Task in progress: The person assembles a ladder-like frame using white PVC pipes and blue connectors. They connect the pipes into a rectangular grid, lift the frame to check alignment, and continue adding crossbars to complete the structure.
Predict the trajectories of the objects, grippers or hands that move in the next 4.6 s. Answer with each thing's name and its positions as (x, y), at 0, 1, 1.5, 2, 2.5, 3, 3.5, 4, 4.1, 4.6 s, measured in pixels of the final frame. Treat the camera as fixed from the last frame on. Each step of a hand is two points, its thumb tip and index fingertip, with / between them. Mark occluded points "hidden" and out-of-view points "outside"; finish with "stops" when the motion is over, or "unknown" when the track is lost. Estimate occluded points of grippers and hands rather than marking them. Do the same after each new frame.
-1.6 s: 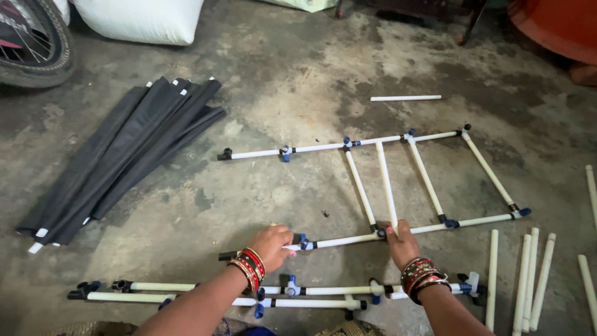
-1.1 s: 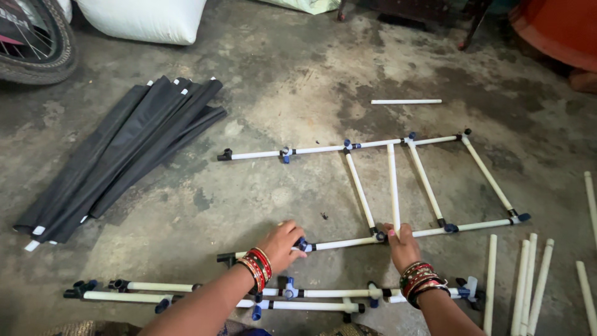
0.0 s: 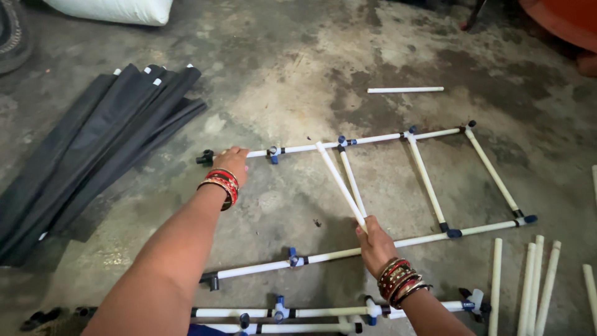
ladder-like PVC pipe frame: (354, 191) (355, 196) (355, 195) (364, 204) (357, 203) stops
short white PVC pipe: (342, 187) (347, 188) (348, 187) (345, 163) (266, 190) (295, 197) (289, 200) (288, 205) (286, 206) (283, 212)
left hand: (245, 166)/(246, 151) (244, 163)/(245, 161) (250, 164)/(248, 153) (348, 205)/(345, 201) (280, 214)/(277, 210) (300, 220)/(297, 218) (299, 229)/(293, 226) (261, 177)/(255, 168) (259, 174)/(256, 154) (264, 164)/(267, 151)
right hand: (359, 227)/(363, 225) (360, 227)/(358, 222) (360, 227)/(358, 222) (337, 219)/(343, 216) (303, 278)/(302, 262) (315, 276)/(308, 265) (315, 276)/(310, 268) (291, 240)/(291, 225) (286, 231)/(286, 217) (283, 217)/(277, 211)

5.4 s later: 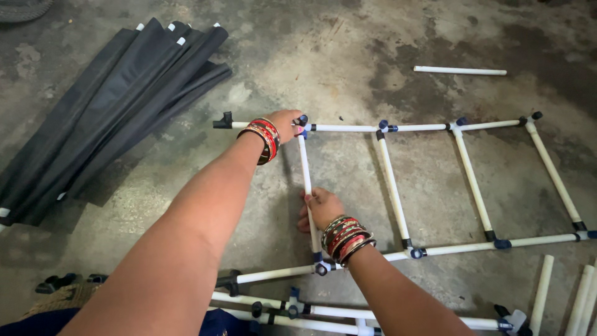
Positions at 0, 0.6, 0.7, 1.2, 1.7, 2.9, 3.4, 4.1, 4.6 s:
ladder-like PVC pipe frame: (393, 189) (396, 189) (397, 189) (399, 190) (400, 193) (417, 143) (421, 145) (439, 164) (431, 162)
short white PVC pipe: (308, 191) (311, 191) (312, 192) (317, 195) (318, 199) (364, 204) stops
short white PVC pipe: outside outside outside outside outside outside outside outside (359, 139)
left hand: (301, 129)/(300, 121) (304, 127)/(302, 123) (305, 126)/(302, 124) (305, 134)/(305, 129) (303, 141)/(301, 134) (306, 146)/(311, 123) (369, 198)/(381, 177) (368, 194)/(376, 171) (384, 178)/(383, 178)
right hand: (309, 196)/(303, 198) (311, 196)/(305, 198) (312, 196)/(306, 198) (314, 197)/(308, 199) (321, 194)/(321, 191) (376, 237)/(384, 213) (555, 325)/(572, 317) outside (403, 220)/(388, 224)

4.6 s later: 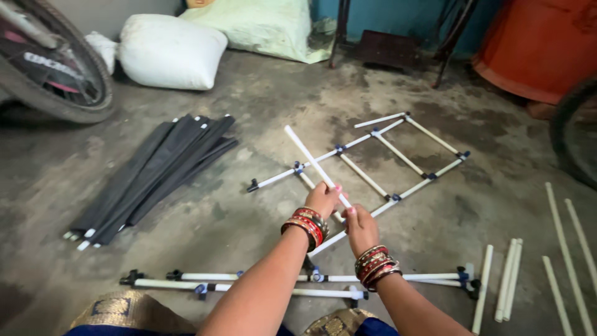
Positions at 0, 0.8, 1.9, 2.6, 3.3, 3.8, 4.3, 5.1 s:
ladder-like PVC pipe frame: (364, 175) (360, 179) (367, 171) (369, 171) (375, 171) (378, 172) stops
short white PVC pipe: (319, 169) (322, 237) (337, 223) (342, 217) (337, 225) (339, 224) (327, 225) (296, 209)
left hand: (338, 189)/(339, 191) (310, 270)/(296, 257) (326, 259)/(317, 247) (332, 258)/(328, 248) (334, 259)/(328, 253) (340, 262)/(331, 253) (322, 254)/(323, 251) (307, 221)/(307, 216)
right hand: (352, 210)/(346, 218) (343, 234)/(341, 238) (367, 230)/(363, 227) (374, 222)/(372, 225) (381, 223)/(376, 225) (351, 244)/(345, 249) (356, 253)/(349, 251) (350, 252)/(346, 256)

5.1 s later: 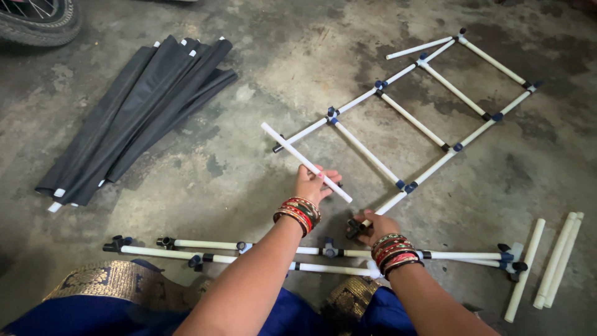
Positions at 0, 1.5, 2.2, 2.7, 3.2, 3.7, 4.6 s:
ladder-like PVC pipe frame: (412, 119) (419, 124) (423, 123) (419, 118) (421, 120) stops
short white PVC pipe: (306, 162) (333, 189) (334, 186) (331, 181) (332, 181) (333, 181) (339, 188)
left hand: (320, 175)/(319, 169) (285, 154)/(280, 164) (286, 151)/(288, 152) (295, 139)/(290, 137) (295, 153)/(291, 138) (296, 134)/(300, 130) (304, 144)/(299, 139)
right hand: (367, 210)/(362, 213) (387, 218)/(384, 221) (386, 222)/(385, 220) (384, 214)/(379, 217) (388, 217)/(384, 220) (391, 216)/(384, 216) (398, 221)/(391, 223)

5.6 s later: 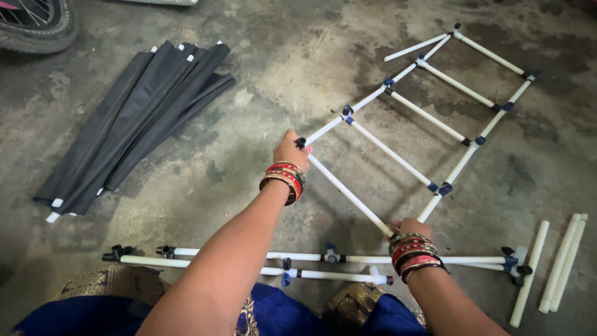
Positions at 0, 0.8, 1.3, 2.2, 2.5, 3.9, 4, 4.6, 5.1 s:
ladder-like PVC pipe frame: (427, 117) (423, 113) (418, 101) (420, 102) (412, 106) (386, 94) stops
short white PVC pipe: (350, 195) (257, 118) stops
left hand: (308, 146)/(298, 142) (311, 168)/(312, 160) (312, 157)/(315, 146) (309, 152)/(313, 141) (295, 139)/(298, 136) (365, 142)/(363, 125) (389, 152)/(387, 134) (402, 148)/(414, 128) (394, 148)/(406, 135)
right hand: (397, 230)/(394, 231) (429, 216)/(417, 221) (424, 205)/(414, 215) (424, 208)/(408, 213) (394, 210)/(386, 210) (443, 152)/(443, 154) (458, 140)/(464, 137) (458, 92)/(472, 79) (467, 100)/(462, 96)

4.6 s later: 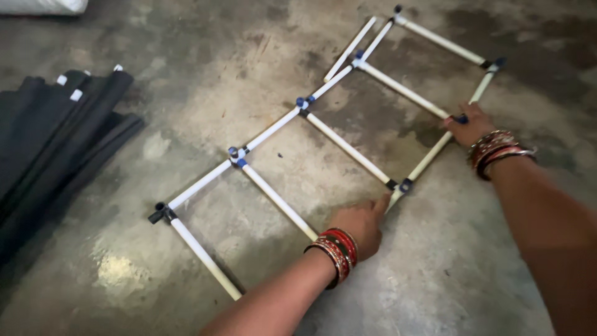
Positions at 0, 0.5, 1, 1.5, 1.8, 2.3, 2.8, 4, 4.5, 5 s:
ladder-like PVC pipe frame: (348, 148) (343, 149) (313, 190) (302, 222) (307, 226) (307, 230) (308, 229) (291, 227) (298, 230) (296, 204)
left hand: (371, 228)/(386, 194) (360, 225)/(376, 204) (282, 256)/(300, 237) (287, 277)/(293, 267) (288, 281)/(295, 273) (289, 283)/(299, 277) (297, 287)/(306, 278) (293, 276)/(294, 266) (313, 193)/(320, 180) (346, 143)/(359, 122)
right hand: (443, 121)/(461, 102) (456, 132)/(449, 126) (442, 230)/(439, 206) (432, 264)/(429, 240) (435, 263)/(432, 239) (445, 261)/(437, 238) (427, 259)/(428, 238) (418, 259)/(419, 254) (483, 188)/(487, 182) (474, 138)/(490, 119)

